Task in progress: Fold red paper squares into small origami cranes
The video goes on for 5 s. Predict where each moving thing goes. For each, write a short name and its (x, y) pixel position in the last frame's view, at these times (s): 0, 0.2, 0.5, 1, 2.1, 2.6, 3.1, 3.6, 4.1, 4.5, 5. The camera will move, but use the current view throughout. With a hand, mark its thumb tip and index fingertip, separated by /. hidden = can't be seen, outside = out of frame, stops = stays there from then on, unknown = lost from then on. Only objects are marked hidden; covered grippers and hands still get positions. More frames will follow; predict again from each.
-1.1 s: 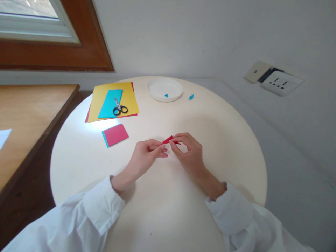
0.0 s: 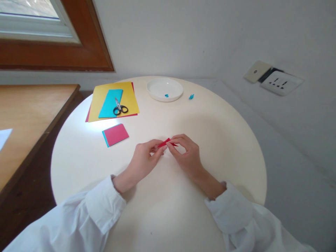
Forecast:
red folded origami paper: (166, 142) (167, 142) (167, 142) (167, 142) (168, 141) (167, 140) (166, 141) (159, 145) stops
left hand: (166, 147)/(168, 146) (163, 147)/(167, 149) (162, 147)/(166, 152) (163, 148)/(166, 152) (161, 147)/(164, 149) (162, 147)/(163, 153) (163, 145)/(160, 139) (163, 146)/(163, 144) (161, 147)/(162, 145) (162, 146)/(163, 143) (164, 144)/(162, 145)

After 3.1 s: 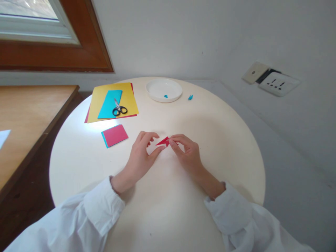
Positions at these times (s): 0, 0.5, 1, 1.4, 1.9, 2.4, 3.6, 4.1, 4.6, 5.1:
red folded origami paper: (165, 141) (159, 145) (157, 145) (157, 145) (156, 145) (155, 147) (155, 147) (156, 147) (155, 146) (155, 143)
left hand: (162, 146)/(159, 140) (162, 147)/(162, 145) (160, 147)/(161, 145) (161, 146)/(163, 143) (163, 145)/(162, 146) (162, 145)/(159, 147) (162, 146)/(159, 149) (162, 148)/(160, 147) (162, 146)/(159, 144) (160, 145)/(158, 142)
right hand: (170, 142)/(168, 144) (167, 145)/(164, 147) (166, 144)/(164, 144) (166, 145)/(165, 146) (166, 146)/(165, 146) (164, 147)/(166, 149) (163, 148)/(168, 152) (163, 148)/(168, 151) (163, 147)/(170, 148) (164, 147)/(170, 146)

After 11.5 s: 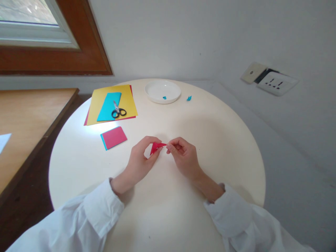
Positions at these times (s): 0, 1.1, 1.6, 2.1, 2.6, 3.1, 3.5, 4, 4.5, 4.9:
red folded origami paper: (156, 146) (155, 149) (155, 144) (157, 143) (160, 142) (160, 140) (161, 140) (161, 140) (162, 140) (164, 141)
left hand: (157, 149)/(160, 145) (157, 148)/(161, 147) (159, 146)/(160, 144) (159, 146)/(158, 141) (158, 145)/(156, 137) (155, 144)/(157, 143) (155, 144)/(156, 144) (158, 144)/(155, 142) (161, 145)/(157, 142) (164, 146)/(159, 144)
right hand: (167, 144)/(168, 149) (168, 144)/(168, 147) (169, 142)/(167, 142) (167, 143)/(167, 146) (168, 141)/(169, 143) (167, 146)/(166, 146) (164, 148)/(162, 146) (163, 151)/(158, 146) (164, 149)/(160, 146) (165, 149)/(159, 147)

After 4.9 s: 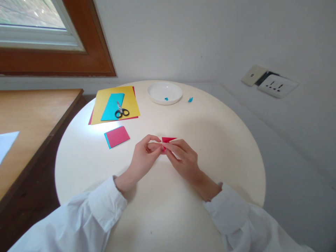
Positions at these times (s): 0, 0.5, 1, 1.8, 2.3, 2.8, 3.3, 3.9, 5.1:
left hand: (165, 146)/(161, 144) (166, 146)/(160, 142) (166, 146)/(161, 143) (162, 146)/(156, 140) (163, 146)/(160, 144) (161, 146)/(157, 143) (159, 146)/(158, 142) (161, 148)/(161, 133) (161, 143)/(162, 144)
right hand: (167, 149)/(161, 147) (167, 148)/(160, 146) (169, 147)/(159, 144) (168, 148)/(172, 148) (170, 147)/(166, 147) (168, 148)/(165, 148) (166, 150)/(164, 147) (169, 145)/(166, 144) (164, 147)/(167, 137)

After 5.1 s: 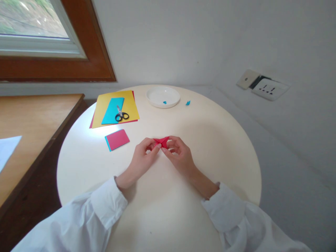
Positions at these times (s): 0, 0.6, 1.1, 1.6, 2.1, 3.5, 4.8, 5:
red folded origami paper: (162, 142) (159, 142) (159, 141) (161, 143) (162, 143) (161, 144) (163, 152) (163, 153)
left hand: (159, 145)/(160, 146) (157, 141)/(160, 145) (157, 140)/(160, 144) (156, 140)/(162, 142) (156, 141)/(158, 144) (156, 139)/(158, 138) (164, 148)/(164, 151) (164, 149)/(164, 151)
right hand: (163, 148)/(165, 139) (164, 148)/(167, 138) (166, 144)/(166, 140) (168, 143)/(167, 140) (169, 143)/(167, 139) (168, 145)/(165, 141) (164, 149)/(166, 134) (164, 151)/(165, 136)

